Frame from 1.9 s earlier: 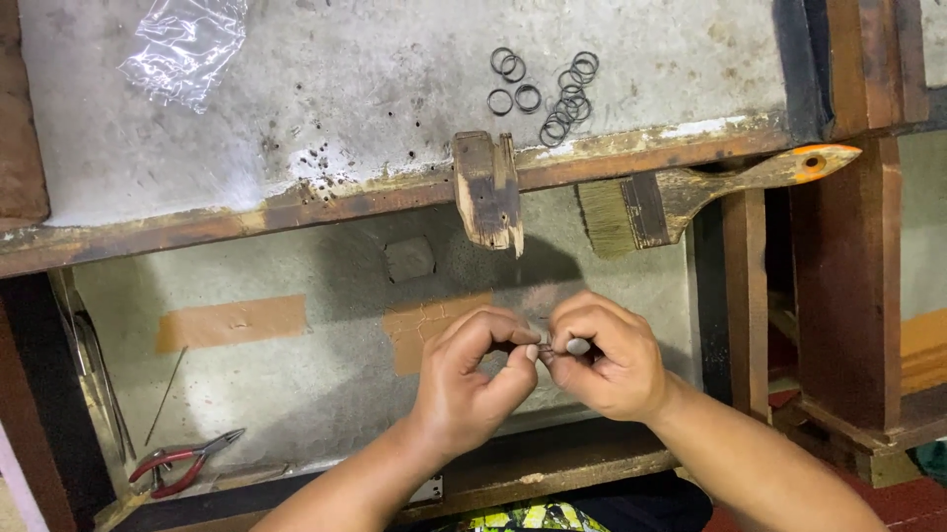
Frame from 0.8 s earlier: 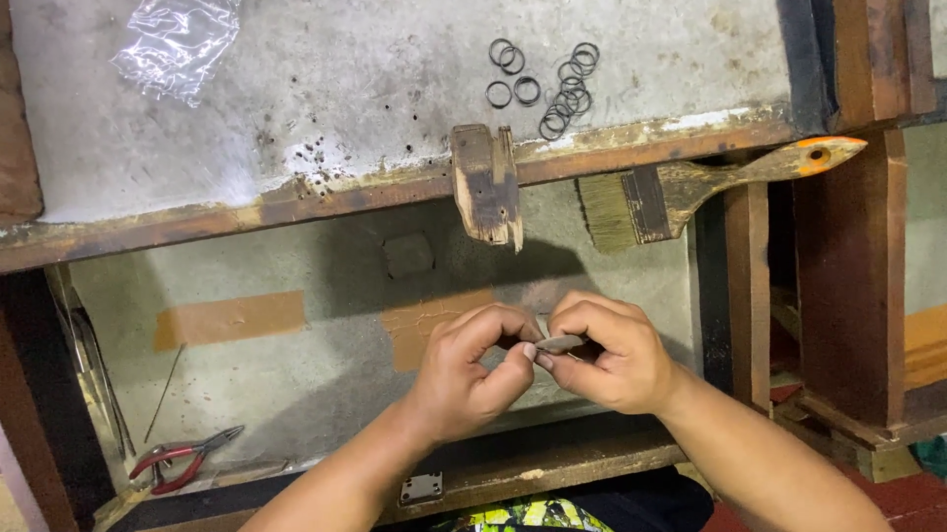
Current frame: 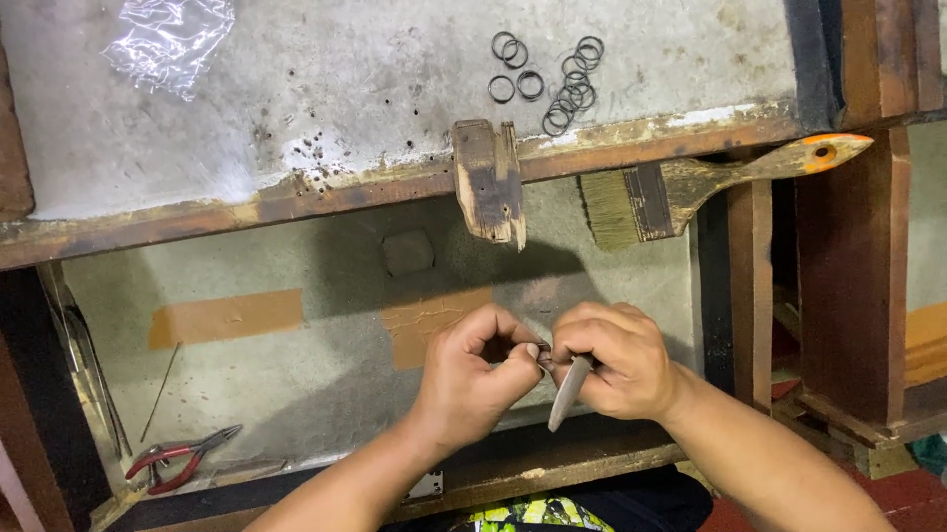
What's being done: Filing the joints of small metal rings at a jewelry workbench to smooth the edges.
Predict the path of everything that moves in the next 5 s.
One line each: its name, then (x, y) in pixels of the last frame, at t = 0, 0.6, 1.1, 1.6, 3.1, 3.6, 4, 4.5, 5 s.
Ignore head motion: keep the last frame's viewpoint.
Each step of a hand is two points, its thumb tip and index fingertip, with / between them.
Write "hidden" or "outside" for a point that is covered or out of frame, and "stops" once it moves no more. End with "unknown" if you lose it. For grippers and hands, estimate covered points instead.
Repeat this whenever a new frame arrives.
small dark metal ring: (543, 356) (539, 320) (545, 322) hidden (533, 282) (515, 254) stops
gray metal hand file: (571, 387) (584, 323) (656, 231) (646, 225) (579, 240) (543, 218) (541, 223) (530, 251) (532, 254)
left hand: (527, 352)/(527, 355) (522, 325)/(527, 314) (520, 315)/(525, 299) (540, 328)/(540, 332) (529, 288)/(532, 278) (499, 257)/(506, 265) (510, 248)/(506, 255) (507, 246)/(505, 253) (505, 246)/(498, 265)
right hand: (546, 360)/(559, 353) (545, 330)/(556, 319) (609, 261)/(611, 255) (606, 258)/(608, 252) (553, 286)/(547, 262) (521, 252)/(517, 251) (543, 257)/(523, 251) (556, 272)/(525, 277) (563, 283)/(529, 300)

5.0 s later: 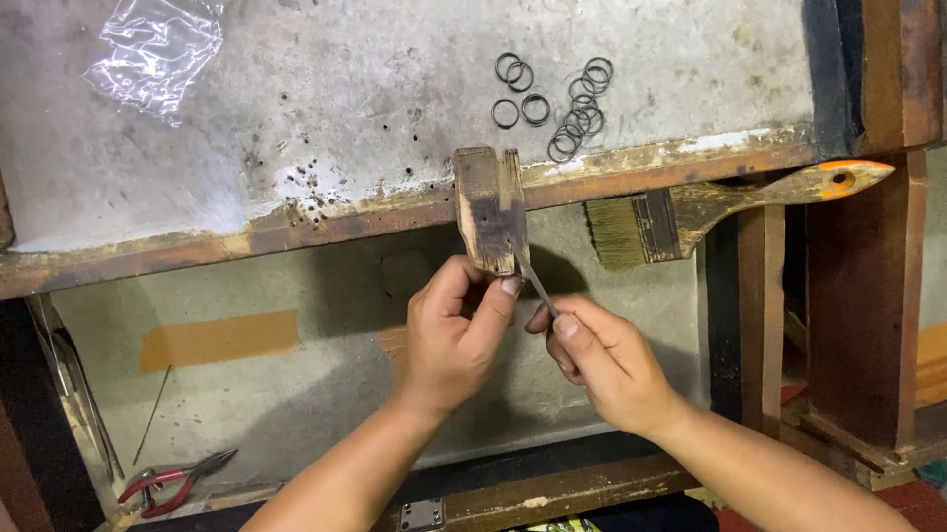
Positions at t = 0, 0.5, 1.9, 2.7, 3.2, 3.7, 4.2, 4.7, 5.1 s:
small dark metal ring: (516, 278) (520, 282) (526, 306) (528, 298) (528, 294) (526, 290) (528, 292) (519, 283) (519, 282)
gray metal hand file: (536, 282) (554, 259) (557, 249) (559, 257) (541, 251) (549, 240) (554, 241) (545, 288) (538, 283)
left hand: (508, 278)/(500, 296) (506, 278)/(501, 294) (523, 316)/(522, 304) (526, 308)/(532, 291) (518, 303)/(526, 309) (514, 294)/(517, 311) (516, 296)/(515, 300) (515, 296)/(513, 300) (514, 291)/(509, 305)
right hand: (568, 313)/(532, 330) (528, 291)/(524, 283) (532, 292)/(521, 284) (539, 297)/(530, 293) (543, 293)/(538, 300) (538, 293)/(532, 298) (547, 292)/(539, 275) (578, 307)/(550, 292) (570, 299)/(544, 294)

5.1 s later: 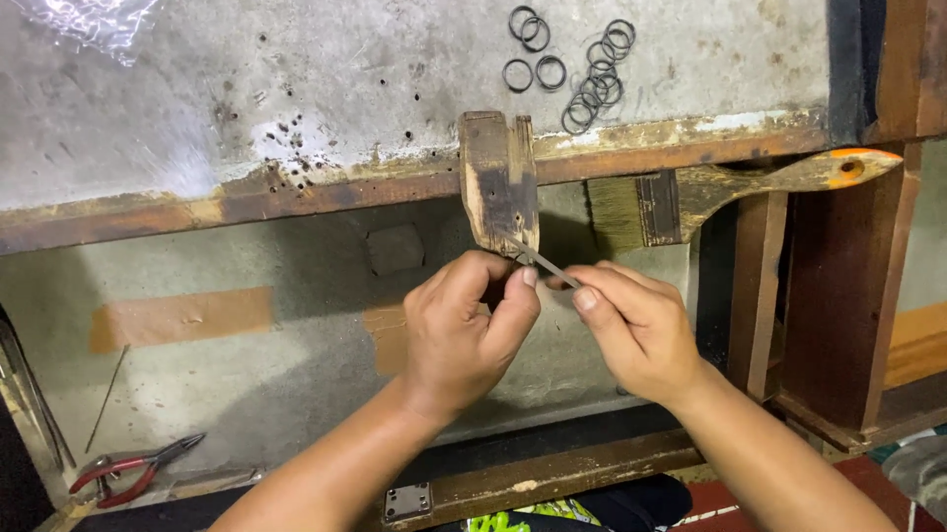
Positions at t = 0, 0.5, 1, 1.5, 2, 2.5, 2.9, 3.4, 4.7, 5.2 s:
gray metal hand file: (545, 263) (520, 248) (520, 248) (552, 270) (550, 264) (546, 268) (546, 261) (538, 192) (556, 186) (557, 186)
right hand: (580, 282)/(551, 275) (558, 272)/(531, 266) (561, 275)/(533, 271) (586, 289)/(557, 285) (579, 297)/(556, 281) (581, 305)/(555, 282) (582, 303)/(556, 276) (547, 269)/(534, 263) (540, 264)/(537, 257) (573, 265)/(551, 256)

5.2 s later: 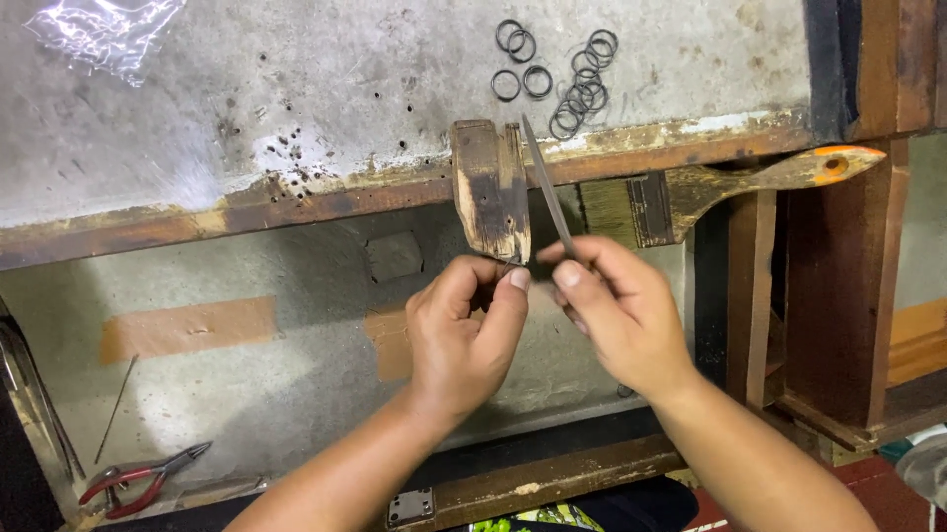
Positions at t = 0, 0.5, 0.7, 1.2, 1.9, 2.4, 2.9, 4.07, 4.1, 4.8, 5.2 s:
gray metal hand file: (547, 189) (541, 272) (550, 279) (541, 274) (508, 232) (537, 272) (541, 272) (538, 265) (536, 263) (535, 260) (544, 270)
right hand: (565, 265)/(544, 257) (586, 317)/(560, 276) (592, 325)/(567, 285) (578, 336)/(566, 292) (561, 298)/(537, 256) (581, 321)/(559, 282) (581, 328)/(562, 292) (578, 316)/(556, 278) (575, 311)/(553, 271) (576, 322)/(562, 284) (587, 323)/(569, 287)

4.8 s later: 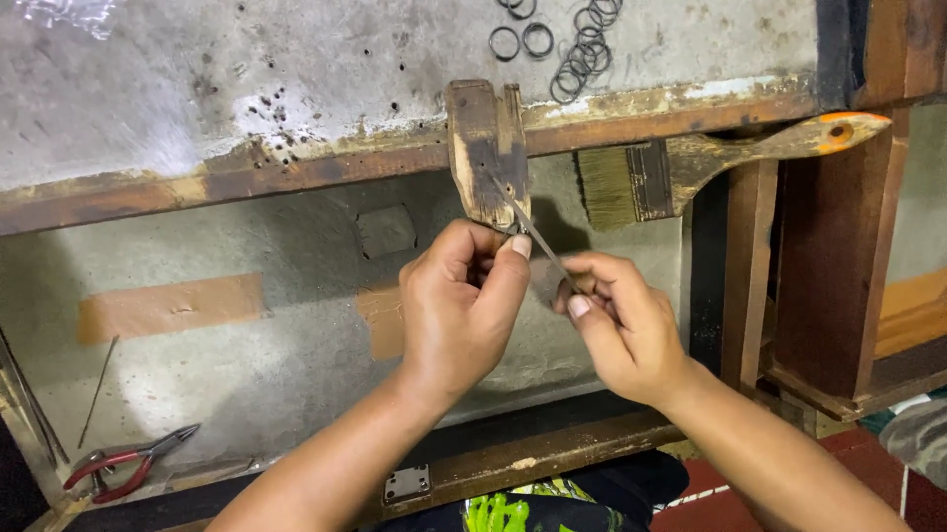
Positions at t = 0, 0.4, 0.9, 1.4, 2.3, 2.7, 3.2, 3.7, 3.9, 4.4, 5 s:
small dark metal ring: (515, 232) (516, 230) (514, 230) (515, 231) (517, 232) (526, 273) (557, 321) (552, 313) (547, 302) (525, 256) (518, 237)
gray metal hand file: (534, 233) (543, 245) (539, 242) (504, 198) (516, 214) (617, 216) (607, 234) (604, 233) (584, 211) (546, 172) (527, 213)
left hand: (512, 241)/(511, 262) (512, 241)/(511, 262) (511, 240)/(510, 262) (511, 242)/(507, 262) (513, 240)/(508, 263) (523, 279)/(530, 297) (557, 335)/(558, 342) (556, 329)/(545, 330) (547, 315)/(527, 327) (518, 265)/(511, 288) (523, 245)/(518, 264)
right hand: (576, 296)/(562, 258) (587, 298)/(569, 261) (577, 298)/(562, 259) (560, 271)/(544, 232) (570, 288)/(553, 251) (617, 295)/(600, 257) (572, 323)/(550, 306) (576, 320)/(565, 313) (570, 301)/(555, 300) (550, 261)/(527, 260) (583, 273)/(563, 227)

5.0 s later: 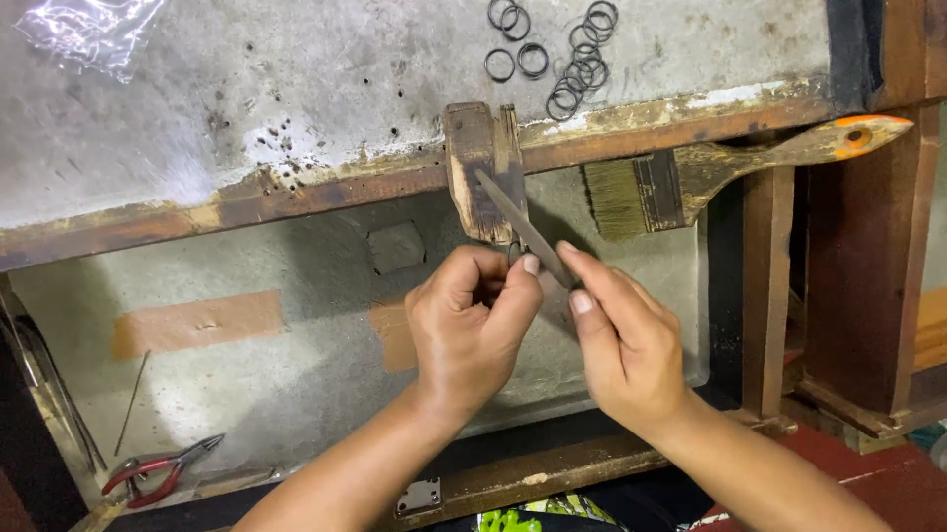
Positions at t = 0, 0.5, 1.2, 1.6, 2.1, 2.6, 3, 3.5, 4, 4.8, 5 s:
gray metal hand file: (525, 229) (552, 261) (552, 259) (575, 261) (554, 258) (546, 253) (540, 235) (540, 243) (542, 250) (537, 196) (566, 232)
right hand: (583, 288)/(562, 242) (605, 324)/(597, 290) (614, 313)/(589, 284) (633, 320)/(613, 291) (619, 312)/(594, 283) (607, 306)/(581, 277) (599, 297)/(576, 261) (599, 305)/(575, 270) (598, 311)/(574, 277) (594, 282)/(577, 236) (612, 316)/(599, 272)

